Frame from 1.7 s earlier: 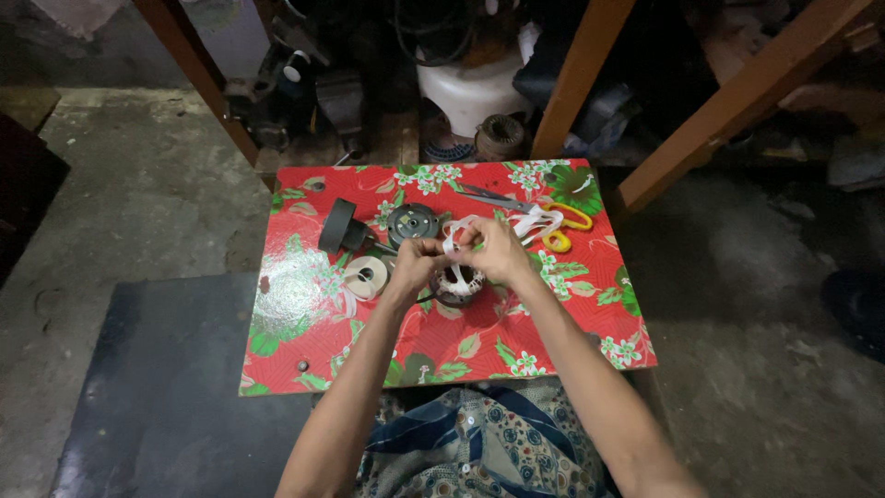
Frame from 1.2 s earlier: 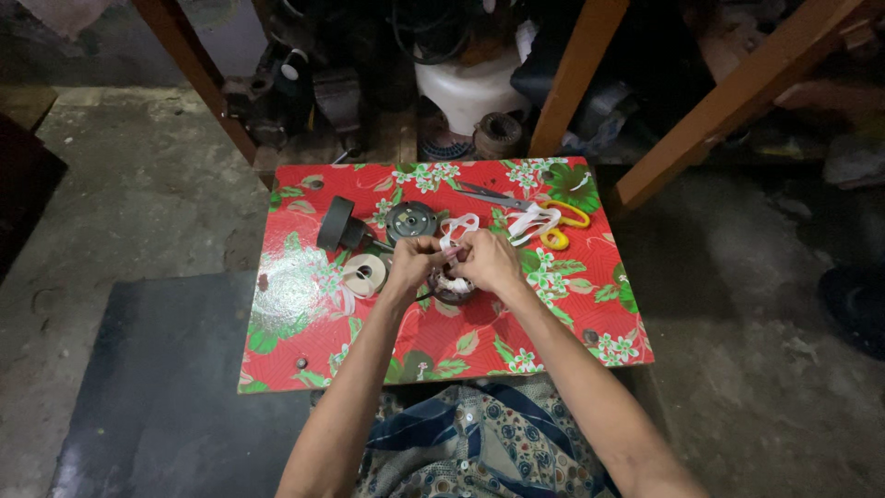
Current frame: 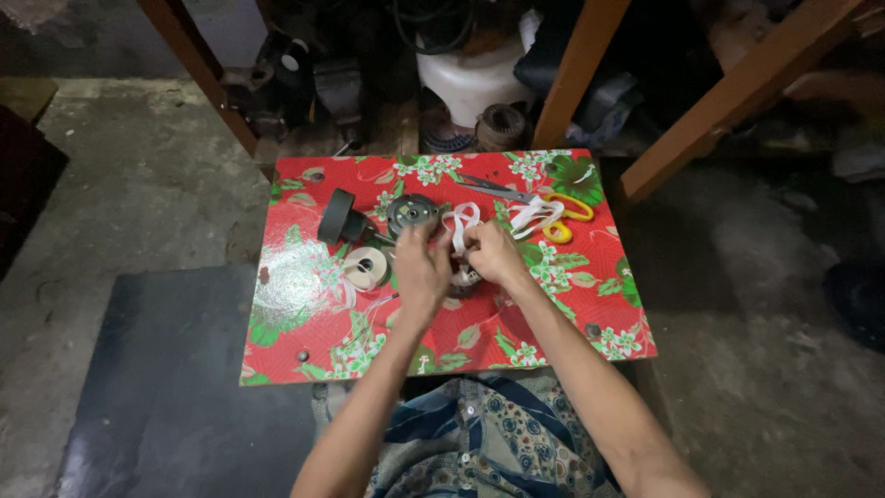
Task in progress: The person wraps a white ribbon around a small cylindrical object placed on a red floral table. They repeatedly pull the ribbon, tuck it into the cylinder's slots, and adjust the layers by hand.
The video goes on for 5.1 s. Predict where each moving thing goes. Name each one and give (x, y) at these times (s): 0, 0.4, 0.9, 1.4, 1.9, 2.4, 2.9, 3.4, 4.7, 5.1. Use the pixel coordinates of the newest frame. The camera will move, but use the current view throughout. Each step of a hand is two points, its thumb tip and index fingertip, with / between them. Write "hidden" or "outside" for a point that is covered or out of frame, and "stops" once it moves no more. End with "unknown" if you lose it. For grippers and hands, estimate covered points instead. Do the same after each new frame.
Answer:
white ribbon: (462, 225) (460, 224) (458, 224) (461, 227) (454, 242) (443, 220) (449, 234) (447, 227) (448, 233) (445, 225)
left hand: (445, 240)/(434, 229) (460, 292)/(453, 255) (467, 293)/(468, 273) (469, 293)/(468, 273) (451, 269)/(430, 234) (460, 248)/(436, 235) (443, 232)/(443, 236) (445, 227)/(443, 230) (446, 228)/(444, 229) (445, 233)/(435, 228)
right hand: (463, 254)/(461, 247) (453, 249)/(467, 248) (447, 245)/(459, 243) (454, 237)/(468, 241) (445, 241)/(452, 240) (436, 218)/(440, 218) (453, 241)/(456, 228) (449, 259)/(458, 252) (452, 266)/(458, 255) (457, 251)/(457, 246)

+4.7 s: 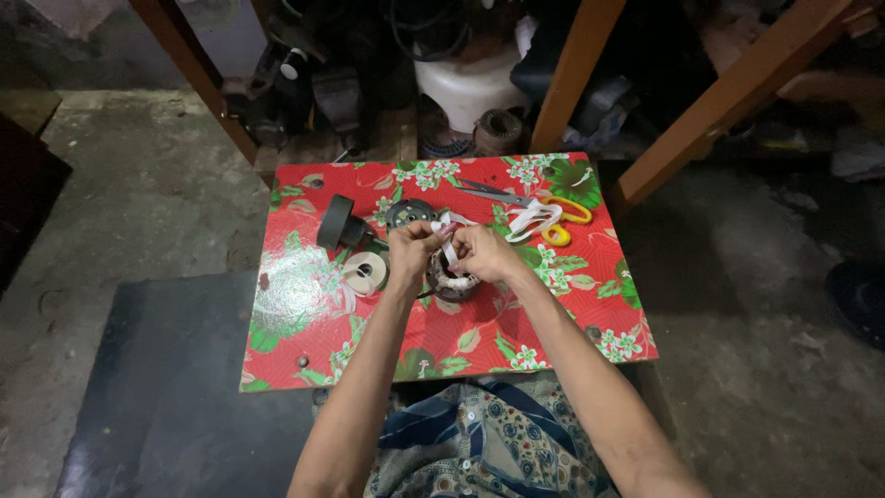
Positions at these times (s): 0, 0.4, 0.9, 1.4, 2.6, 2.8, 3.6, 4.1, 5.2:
white ribbon: (447, 238) (443, 230) (448, 232) (451, 230) (446, 229) (446, 229) (446, 228) (449, 229) (474, 229)
left hand: (444, 233)/(442, 234) (443, 238)/(433, 234) (477, 300)/(457, 265) (466, 291)/(468, 280) (464, 294)/(469, 282) (464, 295)/(470, 282) (460, 253)/(451, 255) (453, 242)/(441, 249) (446, 228)/(437, 231)
right hand: (451, 271)/(457, 260) (455, 257)/(456, 252) (448, 252)/(459, 250) (448, 246)/(462, 248) (464, 241)/(460, 243) (465, 238)/(464, 241) (448, 235)/(452, 236) (477, 206)/(477, 212) (502, 217)/(506, 217)

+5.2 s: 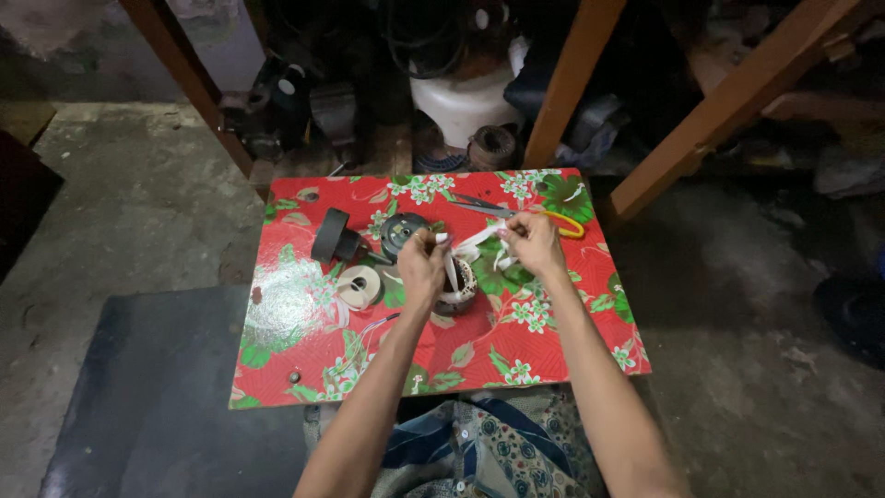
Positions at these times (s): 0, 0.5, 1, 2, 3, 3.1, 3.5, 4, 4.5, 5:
white ribbon: (473, 242) (468, 233) (502, 240) (500, 263) (510, 272) stops
right hand: (501, 231)/(504, 231) (478, 209)/(476, 210) (502, 243)/(507, 233) (511, 234)/(513, 232) (488, 321)/(493, 320) (489, 320)/(495, 319) (488, 317)/(493, 316) (489, 310)/(496, 311) (487, 304)/(497, 310) (490, 296)/(496, 306)

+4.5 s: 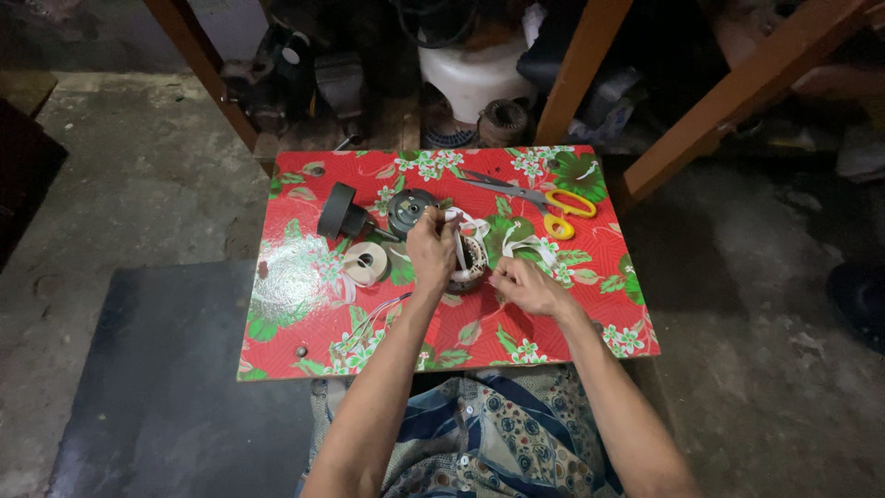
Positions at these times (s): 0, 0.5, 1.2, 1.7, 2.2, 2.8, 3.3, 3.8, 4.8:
left hand: (454, 220)/(448, 221) (453, 220)/(445, 222) (453, 219)/(444, 222) (451, 221)/(445, 220) (453, 218)/(445, 222) (446, 221)/(441, 225) (442, 224)/(441, 224) (441, 234)/(439, 229) (442, 238)/(438, 236)
right hand: (493, 280)/(503, 287) (496, 272)/(502, 283) (495, 282)/(502, 286) (491, 283)/(500, 284) (492, 286)/(501, 286) (494, 287)/(502, 287) (490, 285)/(498, 284) (482, 280)/(487, 279) (483, 279)/(491, 268)

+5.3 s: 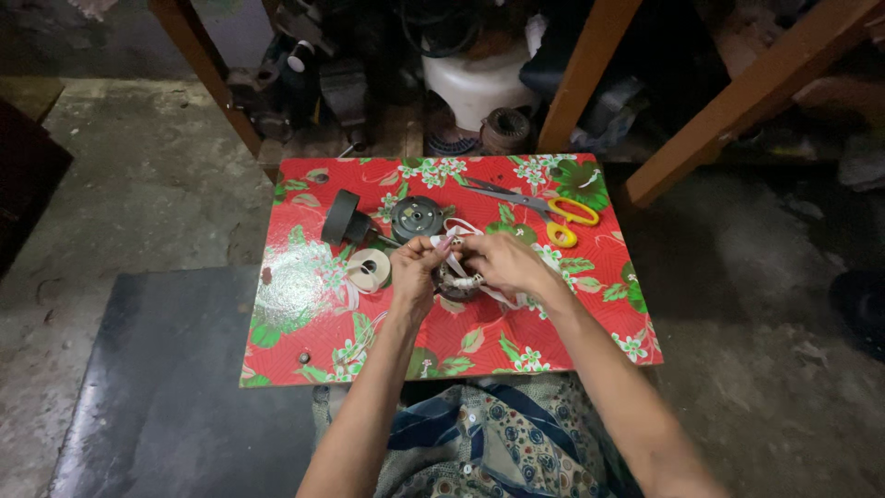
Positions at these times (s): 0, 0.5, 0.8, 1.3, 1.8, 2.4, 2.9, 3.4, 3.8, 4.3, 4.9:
white ribbon: (456, 263) (480, 280) (480, 282) (475, 281) (472, 280) (495, 211) (483, 277) (485, 287) (491, 254) (554, 197) (501, 269)
right hand: (474, 261)/(462, 248) (474, 265)/(463, 255) (471, 258)/(463, 249) (475, 263)/(459, 256) (469, 254)/(462, 250) (544, 81)/(545, 82) (528, 249)/(532, 232) (480, 267)/(480, 260) (471, 186)/(475, 188) (643, 80)/(643, 87) (469, 245)/(457, 236)

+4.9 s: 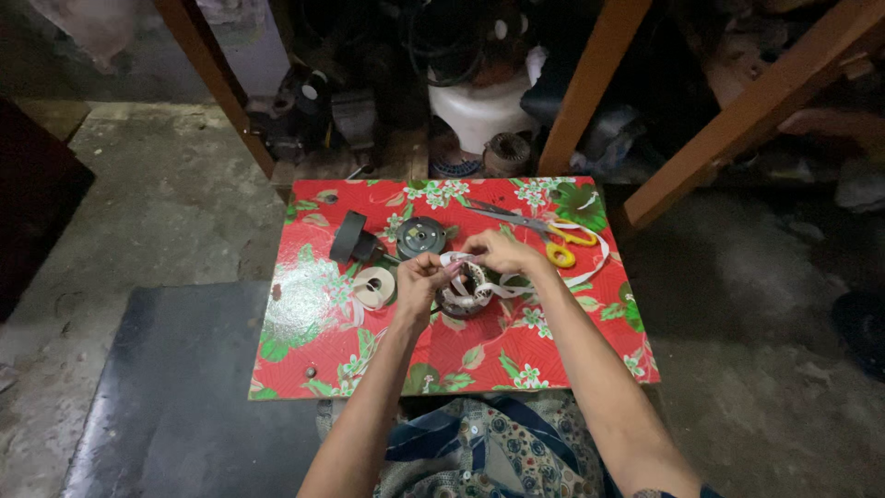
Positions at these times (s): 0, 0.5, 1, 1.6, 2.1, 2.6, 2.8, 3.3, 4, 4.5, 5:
white ribbon: (501, 288) (486, 274) (479, 305) (496, 302) (541, 220) (508, 298) (508, 302) (500, 313) (498, 297) (517, 250) (507, 275)
left hand: (453, 268)/(450, 267) (450, 271)/(450, 268) (463, 296)/(462, 293) (469, 303)/(467, 302) (473, 319)/(472, 314) (472, 323)/(467, 317) (475, 331)/(483, 329) (483, 335)/(489, 335) (485, 342)/(489, 336) (491, 354)/(489, 336) (486, 347)/(487, 343)
right hand: (469, 264)/(458, 256) (518, 281)/(512, 277) (495, 301)/(505, 293) (507, 257)/(505, 271) (716, 161)/(690, 100) (546, 199)/(537, 169) (477, 259)/(476, 249) (477, 288)/(499, 294) (448, 215)/(466, 233) (536, 167)/(554, 177) (486, 312)/(493, 314)

